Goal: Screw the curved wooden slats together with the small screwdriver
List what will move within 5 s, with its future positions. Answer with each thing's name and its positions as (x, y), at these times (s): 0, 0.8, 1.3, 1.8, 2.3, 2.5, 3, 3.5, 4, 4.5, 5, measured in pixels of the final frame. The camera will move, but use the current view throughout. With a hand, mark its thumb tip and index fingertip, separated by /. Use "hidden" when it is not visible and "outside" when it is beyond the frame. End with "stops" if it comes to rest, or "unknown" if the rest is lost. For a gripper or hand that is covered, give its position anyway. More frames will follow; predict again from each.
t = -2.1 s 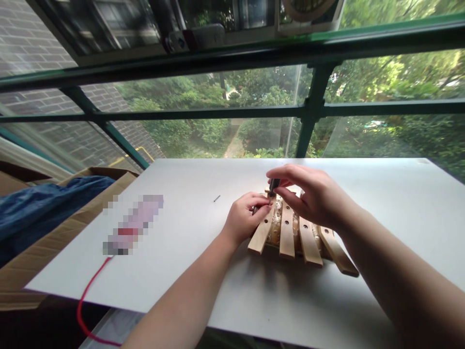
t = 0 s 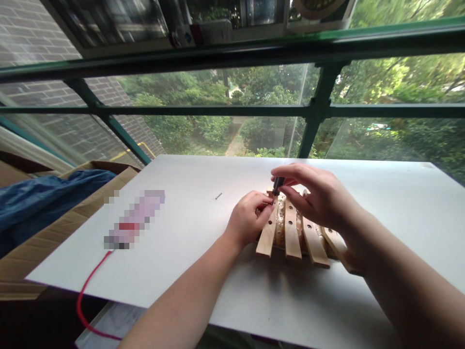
right hand: (287, 190)/(274, 177) (288, 190)/(275, 177) (289, 190)/(276, 175) (289, 190)/(275, 176) (291, 189)/(276, 175) (291, 189)/(276, 175) (288, 189)/(276, 174) (286, 188)/(276, 175) (283, 190)/(278, 176) (281, 193)/(285, 178) (286, 193)/(278, 174)

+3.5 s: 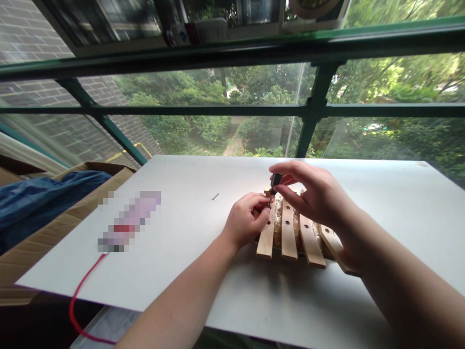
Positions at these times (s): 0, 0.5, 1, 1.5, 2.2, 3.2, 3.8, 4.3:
right hand: (283, 188)/(272, 175) (279, 190)/(274, 176) (278, 193)/(281, 178) (282, 193)/(274, 173) (276, 191)/(283, 180) (285, 195)/(271, 178) (274, 194)/(275, 184) (274, 192)/(278, 180)

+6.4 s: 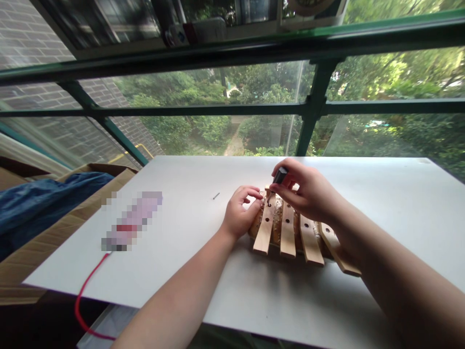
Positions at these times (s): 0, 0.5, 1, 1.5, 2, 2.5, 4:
small black screwdriver: (279, 178) (276, 181) (270, 177) (265, 180) (269, 181) (271, 181) (273, 176)
left hand: (260, 201)/(261, 199) (266, 192)/(261, 182) (277, 171)/(270, 164) (273, 172)/(274, 167) (273, 172)/(276, 167) (275, 173)/(278, 167) (258, 164)/(256, 164)
right hand: (274, 188)/(276, 181) (274, 192)/(275, 185) (270, 184)/(271, 179) (287, 183)/(286, 174) (275, 187)/(274, 182) (276, 189)/(271, 187) (277, 189)/(272, 187)

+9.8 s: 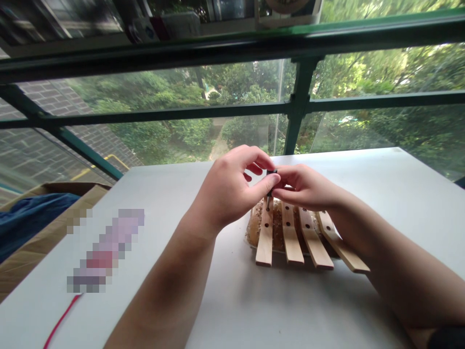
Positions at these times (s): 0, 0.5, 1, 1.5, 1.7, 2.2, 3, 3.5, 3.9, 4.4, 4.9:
left hand: (274, 178)/(274, 173) (274, 180)/(274, 174) (270, 180)/(274, 173) (270, 179)/(275, 174) (263, 181)/(277, 174) (271, 178)/(276, 175) (271, 179)/(276, 177) (261, 182)/(275, 177) (272, 180)/(274, 178) (270, 179)/(270, 175) (275, 179)/(271, 175)
right hand: (274, 195)/(266, 192) (272, 195)/(267, 192) (274, 197)/(269, 196) (272, 198)/(273, 195) (274, 198)/(275, 200) (273, 200)/(272, 197) (270, 199)/(270, 194) (272, 198)/(269, 197) (272, 200)/(270, 193) (274, 199)/(271, 200) (269, 199)/(275, 196)

